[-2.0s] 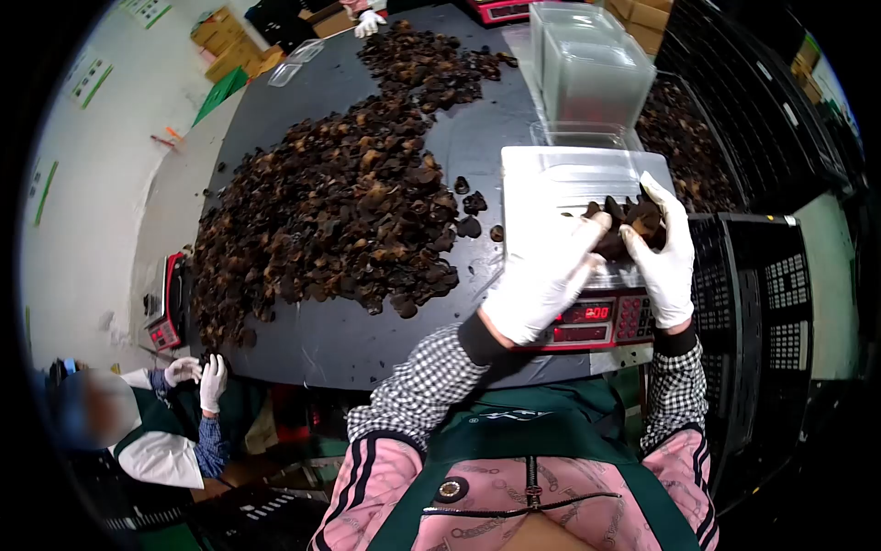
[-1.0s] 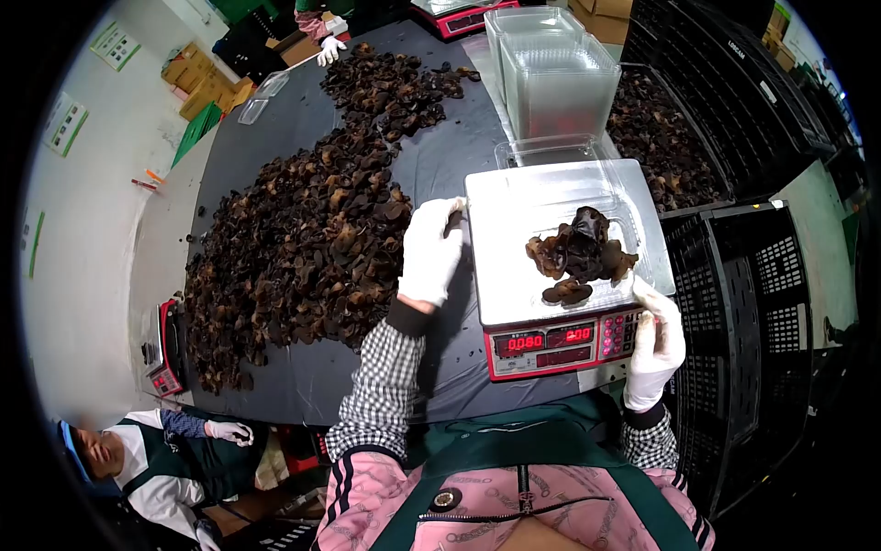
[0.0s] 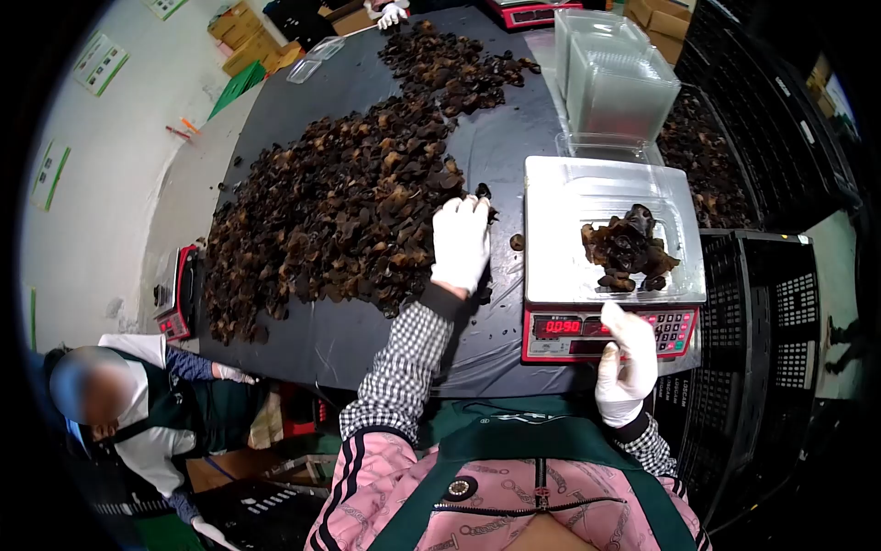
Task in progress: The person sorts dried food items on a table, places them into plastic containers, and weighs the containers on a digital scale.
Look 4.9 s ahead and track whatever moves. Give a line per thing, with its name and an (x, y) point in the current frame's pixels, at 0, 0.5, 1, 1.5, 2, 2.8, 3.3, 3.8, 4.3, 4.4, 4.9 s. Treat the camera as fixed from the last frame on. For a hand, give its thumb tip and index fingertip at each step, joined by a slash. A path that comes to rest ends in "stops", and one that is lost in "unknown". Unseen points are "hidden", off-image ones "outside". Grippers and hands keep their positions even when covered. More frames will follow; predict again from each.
brown wood ear mushroom piece: (483, 212) (525, 241) (662, 459) (669, 465) (675, 481) (649, 425) (411, 423) hidden hidden hidden hidden
left hand: (484, 223)/(486, 202) (537, 244)/(539, 203) (667, 478)/(675, 473) (682, 477)/(684, 473) (679, 497)/(696, 479) (623, 418)/(647, 397) (412, 427)/(417, 406) (398, 328)/(399, 309) (470, 359)/(471, 338) (464, 330)/(465, 307) (430, 327)/(433, 317)
right hand: (612, 342)/(610, 317) (644, 378)/(669, 353) (636, 421)/(665, 414) (642, 425)/(653, 423) (637, 435)/(652, 426) (679, 439)/(662, 417) (508, 370)/(494, 372) (507, 387)/(488, 378) (490, 343)/(464, 345) (488, 347)/(468, 353) (505, 334)/(463, 350)

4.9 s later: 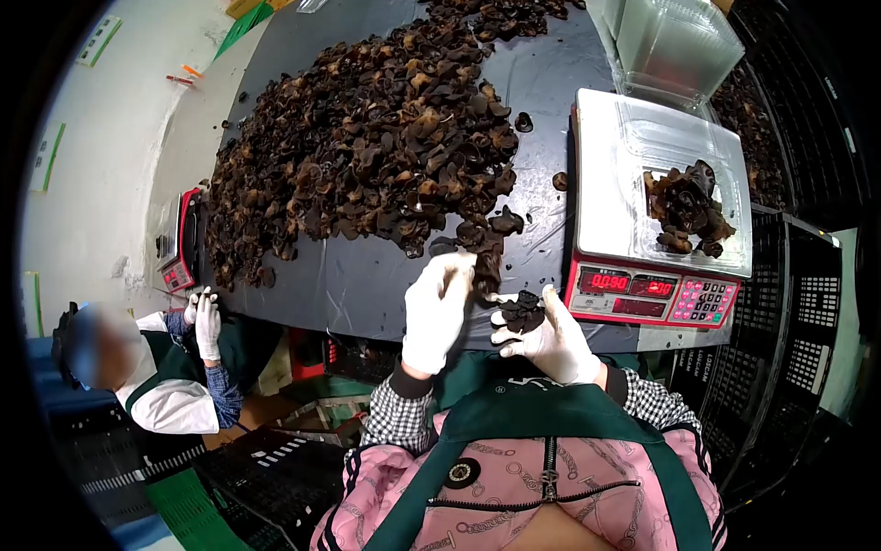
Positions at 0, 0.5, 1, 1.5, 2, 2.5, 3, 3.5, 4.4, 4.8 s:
gathered bunch of wood ear mushrooms: (522, 313) (526, 335) (521, 330) (523, 334) (621, 305) (704, 197) (696, 203) (696, 203) (696, 203) hidden
dark wood ear mushroom clump: hidden hidden hidden hidden hidden hidden hidden (495, 237) (564, 225) (680, 198)
small wood ear mushroom scrap: hidden hidden hidden hidden hidden (485, 277) (508, 299) hidden hidden hidden
left hand: (464, 272)/(467, 261) (447, 262)/(443, 239) (472, 245)/(468, 220) (496, 252)/(490, 229) (588, 246)/(591, 219) (606, 280)/(622, 251) (500, 284)/(504, 271) (492, 248)/(491, 226) (559, 228)/(571, 205) (695, 249)/(736, 200)
right hand: (548, 284)/(498, 300) (523, 308)/(492, 319) (519, 321)/(498, 312) (524, 326)/(499, 320) (644, 309)/(625, 279) (716, 201)/(729, 162) (557, 307)/(524, 310) (534, 333)/(514, 335) (543, 333)/(522, 336) (563, 332)/(543, 328)

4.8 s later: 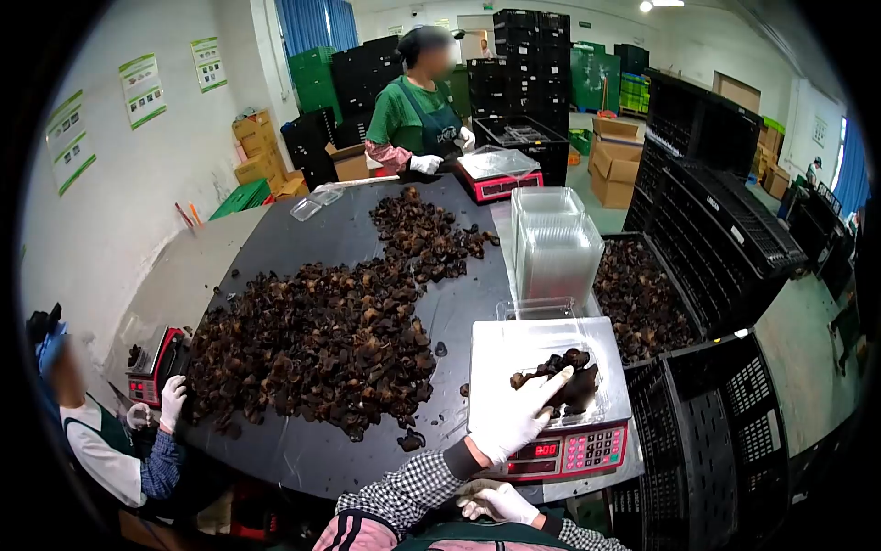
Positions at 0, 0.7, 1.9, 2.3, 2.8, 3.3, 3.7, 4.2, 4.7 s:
dark wood ear mushroom clump: (527, 380) (504, 401) (369, 504) (307, 528) hidden hidden hidden hidden hidden
left hand: (548, 410)/(570, 368) (503, 409)/(508, 382) (350, 498)/(364, 489) (299, 517)/(304, 512) (374, 404)/(365, 384) (381, 441)/(379, 421) (443, 492)/(439, 475) (445, 500)/(441, 496) (451, 515)/(454, 511)
right hand: (472, 493)/(456, 491) (469, 489)/(455, 491) (382, 504)/(371, 494) (387, 512)/(373, 492) (438, 471)/(415, 472) (435, 480)/(432, 446) (433, 492)/(439, 439) (445, 483)/(437, 440) (437, 488)/(424, 448)

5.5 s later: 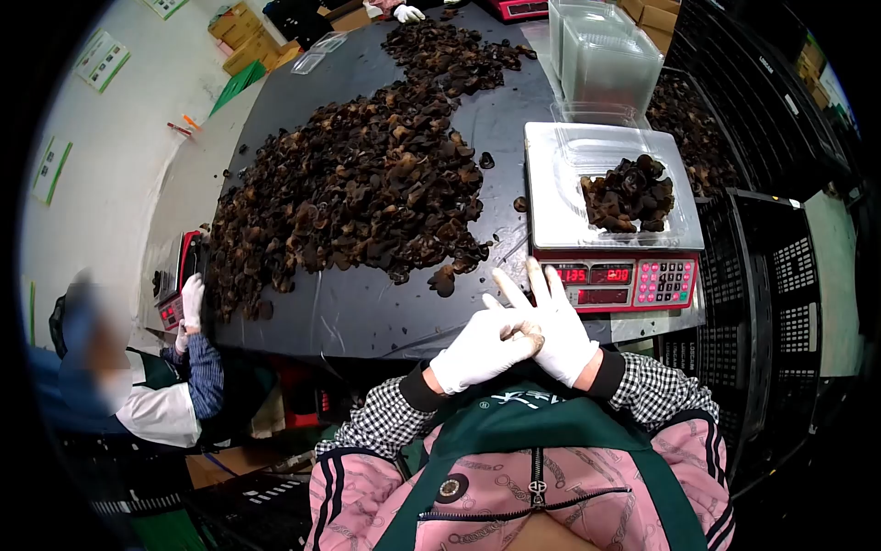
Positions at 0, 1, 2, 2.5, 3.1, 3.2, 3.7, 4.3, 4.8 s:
small bunch of brown wood ear mushrooms: (443, 281) (443, 281) (443, 281) (481, 303) (494, 329) (498, 333) (687, 227) (657, 207) hidden
curled wood ear mushroom piece: hidden hidden hidden (466, 249) (474, 243) (477, 241) (568, 186) (604, 180) hidden
left hand: (534, 343)/(533, 345) (569, 363)/(568, 355) (390, 259)/(390, 243) (477, 304)/(477, 281) (463, 254)/(472, 229) (467, 249)/(482, 221) (565, 198)/(568, 166) (577, 191)/(591, 168) (589, 180)/(593, 160)
right hand: (508, 328)/(487, 293) (577, 250)/(541, 224) (439, 368)/(435, 363) (500, 297)/(486, 289) (487, 325)/(473, 309) (487, 327)/(473, 314) (672, 230)/(682, 195) (650, 228)/(658, 205) (656, 181)/(659, 153)

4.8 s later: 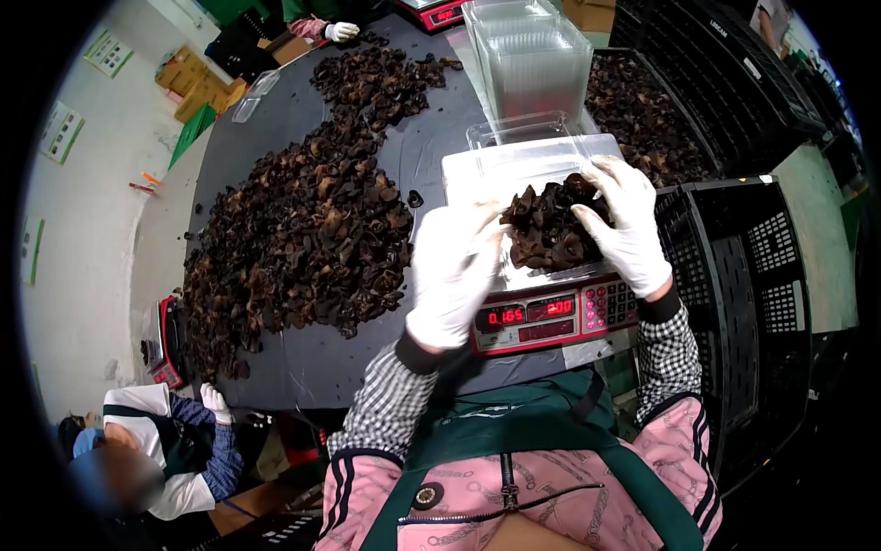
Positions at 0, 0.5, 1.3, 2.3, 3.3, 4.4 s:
amber wood ear mushroom piece: hidden hidden hidden (389, 288) (432, 274) (550, 191)
left hand: (496, 233)/(495, 211) (518, 266)/(517, 251) (402, 254)/(401, 239) (381, 285)/(379, 278) (426, 258)/(428, 247) (366, 233)/(365, 218)
right hand: (587, 206)/(585, 175) (576, 241)/(575, 206) (607, 235)/(599, 213) (648, 262)/(644, 247) (648, 263)/(649, 247) (632, 247)/(636, 227)

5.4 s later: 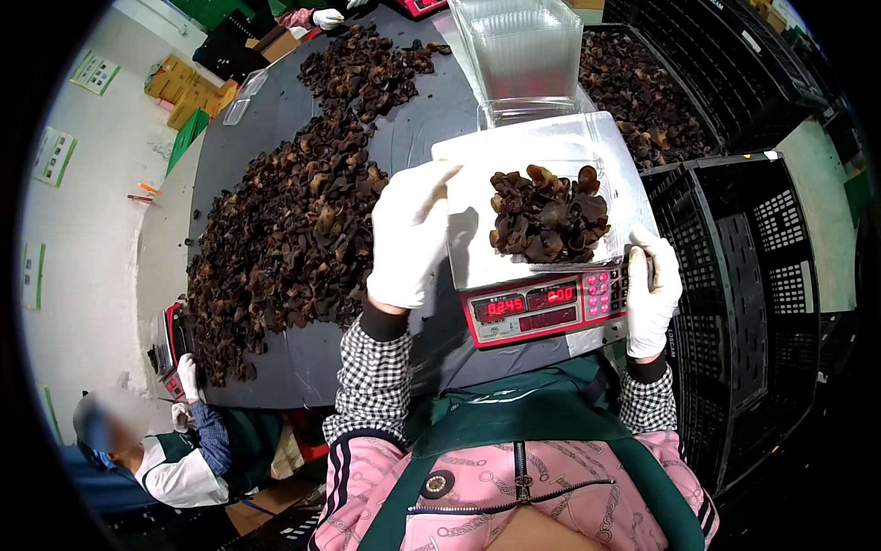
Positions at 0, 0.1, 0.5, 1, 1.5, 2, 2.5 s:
clear plastic clamshell container: (545, 189) (545, 189) (545, 190) (552, 187) (562, 211) stops
left hand: (435, 191)/(453, 164) (410, 195)/(419, 173) (449, 146)/(446, 128) (500, 102)/(477, 94) (514, 238)/(515, 200) (505, 264)/(480, 221) (514, 269)/(504, 221)
right hand: (634, 253)/(637, 237) (645, 253)/(646, 233) (640, 260)/(646, 238) (619, 254)/(610, 265) (664, 229)/(630, 245) (634, 241)/(626, 247) (635, 238)/(631, 241)

